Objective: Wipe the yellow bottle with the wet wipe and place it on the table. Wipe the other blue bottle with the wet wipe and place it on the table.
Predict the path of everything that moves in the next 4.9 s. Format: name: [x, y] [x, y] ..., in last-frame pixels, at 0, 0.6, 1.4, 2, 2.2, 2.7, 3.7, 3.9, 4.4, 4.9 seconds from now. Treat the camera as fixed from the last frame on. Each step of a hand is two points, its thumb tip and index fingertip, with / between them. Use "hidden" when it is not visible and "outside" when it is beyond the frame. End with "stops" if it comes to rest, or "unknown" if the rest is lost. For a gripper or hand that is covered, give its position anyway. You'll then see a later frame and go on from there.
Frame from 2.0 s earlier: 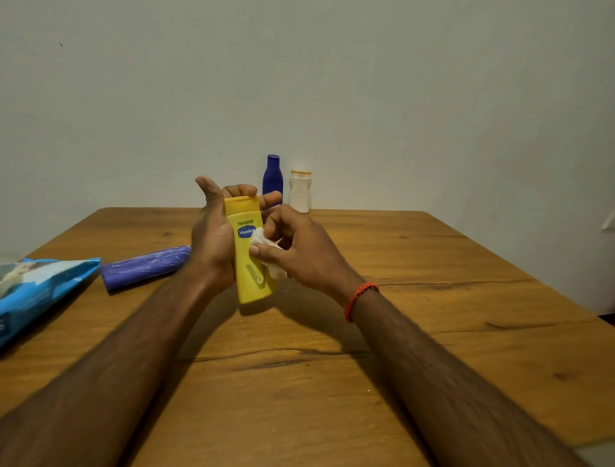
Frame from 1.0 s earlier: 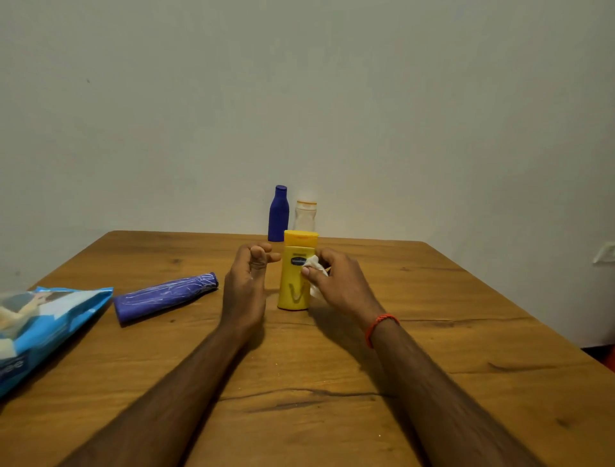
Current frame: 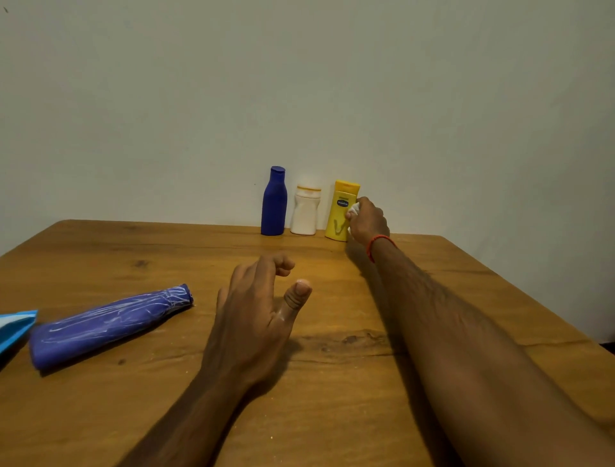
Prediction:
yellow Vaseline lotion bottle: [342, 211] [333, 207] [356, 221] stops
blue plastic bottle: [111, 326] [111, 326] [111, 326] [47, 343] [172, 304] [257, 295] [283, 333] [288, 332] [265, 294] [265, 306]
white wet wipe: [354, 211] [346, 209] [336, 272] [301, 285] [302, 290] [292, 274] [291, 284] [313, 265] [259, 321] [283, 294]
left hand: [301, 281]/[301, 261] [310, 286]/[304, 267] [331, 295]/[312, 277] [197, 320]/[154, 282] [180, 321]/[150, 296] [270, 249]/[279, 257] [280, 267]/[308, 277] [284, 266]/[315, 278] [253, 245]/[297, 256] [248, 251]/[285, 264]
right hand: [350, 211]/[352, 210] [341, 211]/[346, 198] [324, 256]/[339, 255] [300, 299]/[297, 264] [300, 301]/[295, 269] [303, 274]/[310, 241] [297, 274]/[292, 246] [317, 256]/[319, 231] [261, 317]/[259, 292] [286, 289]/[286, 263]

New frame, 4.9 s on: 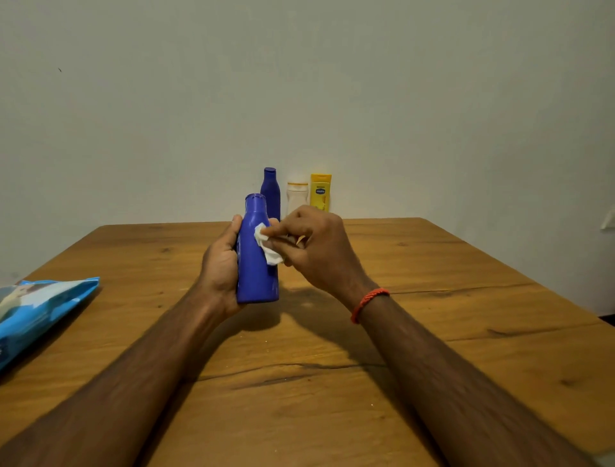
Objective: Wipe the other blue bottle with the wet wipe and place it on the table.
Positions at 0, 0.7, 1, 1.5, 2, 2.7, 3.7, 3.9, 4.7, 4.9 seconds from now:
blue plastic bottle: [256, 252] [261, 261] [234, 254] [248, 255] [269, 264] [250, 257] [263, 221] [266, 222] [278, 226] [281, 247]
white wet wipe: [268, 245] [273, 232] [262, 290] [260, 259] [285, 216] [272, 233] [270, 235] [278, 219] [300, 219] [312, 192]
left hand: [242, 218]/[270, 228] [242, 210]/[273, 225] [217, 207]/[256, 226] [238, 207]/[273, 226] [260, 209]/[290, 232] [242, 210]/[279, 229] [261, 238]/[269, 208] [269, 238]/[274, 209] [278, 227]/[277, 210] [279, 220]/[285, 210]
right hand: [269, 241]/[269, 224] [274, 231]/[271, 213] [262, 282]/[252, 271] [260, 257]/[259, 241] [287, 210]/[288, 201] [274, 224]/[273, 215] [272, 219]/[276, 205] [281, 207]/[288, 196] [303, 203]/[304, 199] [325, 186]/[328, 183]

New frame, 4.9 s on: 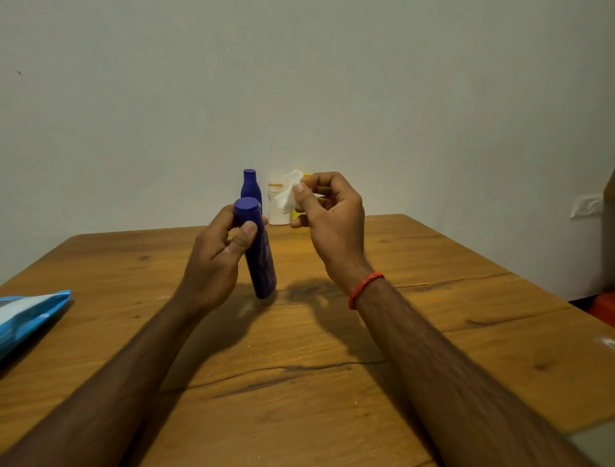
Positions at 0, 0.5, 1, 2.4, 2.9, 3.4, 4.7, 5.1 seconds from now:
blue plastic bottle: [258, 250] [260, 269] [223, 260] [239, 266] [221, 256] [233, 271] [233, 268] [217, 262]
white wet wipe: [289, 193] [263, 216] [237, 286] [243, 223] [213, 303] [217, 246] [239, 222] [215, 311]
left hand: [256, 223]/[262, 212] [245, 220]/[262, 221] [208, 214]/[232, 215] [233, 217]/[247, 221] [214, 214]/[236, 216] [229, 219]/[249, 222] [228, 221]/[244, 227] [196, 209]/[235, 222]
right hand: [301, 186]/[304, 183] [268, 209]/[273, 203] [243, 281]/[240, 271] [252, 227]/[252, 206] [224, 295]/[220, 279] [226, 251]/[231, 235] [250, 229]/[252, 219] [233, 311]/[226, 298]

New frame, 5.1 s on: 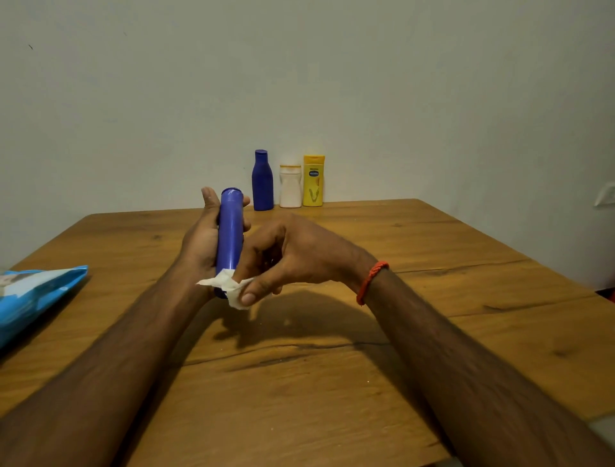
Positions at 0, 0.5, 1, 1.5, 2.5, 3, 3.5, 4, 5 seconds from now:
blue plastic bottle: [230, 241] [241, 243] [257, 243] [259, 246] [254, 256] [251, 265] [251, 240] [257, 252] [251, 254]
white wet wipe: [228, 287] [258, 210] [270, 183] [288, 180] [269, 186] [260, 199] [267, 213] [259, 234] [258, 249]
left hand: [208, 186]/[247, 201] [227, 184]/[261, 204] [238, 188]/[266, 197] [257, 187]/[275, 196] [226, 194]/[285, 213] [212, 178]/[284, 226] [249, 186]/[256, 193] [234, 194]/[260, 207] [254, 196]/[243, 208]
right hand: [245, 288]/[239, 275] [265, 213]/[270, 205] [278, 195]/[278, 184] [293, 178]/[290, 165] [279, 194]/[274, 182] [270, 216]/[251, 198] [270, 214]/[260, 196] [264, 236]/[258, 222] [256, 251]/[252, 238]

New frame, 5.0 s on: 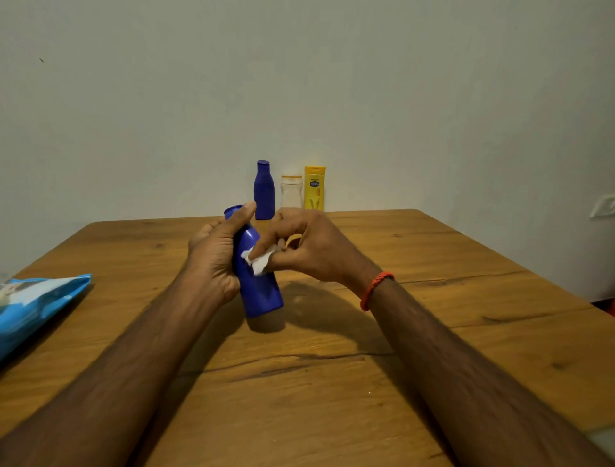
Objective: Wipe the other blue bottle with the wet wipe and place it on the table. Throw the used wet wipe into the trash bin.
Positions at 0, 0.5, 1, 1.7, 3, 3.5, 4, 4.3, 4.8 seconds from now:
blue plastic bottle: [253, 264] [249, 253] [260, 247] [329, 216] [336, 190] stops
white wet wipe: [260, 259] [268, 258] [275, 249] [339, 221] [346, 200] [344, 203] [335, 213] [342, 202] [168, 214]
left hand: [257, 208]/[246, 219] [237, 196]/[222, 205] [260, 204]/[245, 197] [298, 243]/[287, 221] [293, 248]/[283, 232] [291, 251]/[280, 230] [303, 238]/[291, 217] [333, 224]/[328, 194] [160, 240]/[149, 206]
right hand: [258, 261]/[255, 248] [253, 262]/[269, 252] [260, 249]/[265, 231] [330, 214]/[338, 203] [342, 199]/[342, 186] [338, 199]/[345, 195] [334, 210]/[331, 201] [348, 206]/[336, 187] [176, 221]/[182, 196]

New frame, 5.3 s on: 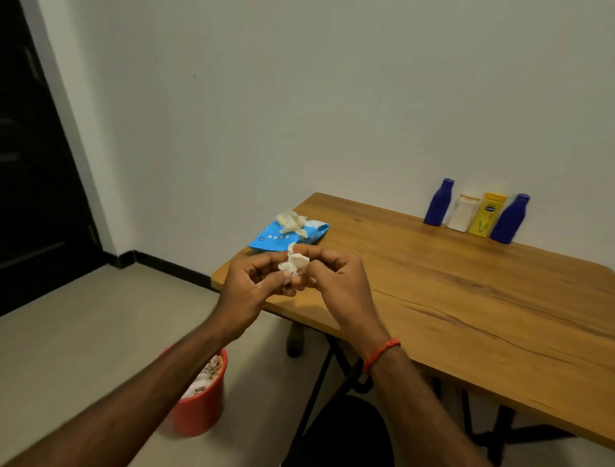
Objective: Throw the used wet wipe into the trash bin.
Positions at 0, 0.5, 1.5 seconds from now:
white wet wipe: [294, 263] [218, 288] [177, 348]
left hand: [290, 271]/[291, 255] [219, 295]/[216, 282] [184, 355]/[174, 352]
right hand: [307, 267]/[295, 247] [240, 301]/[231, 278] [204, 356]/[199, 352]

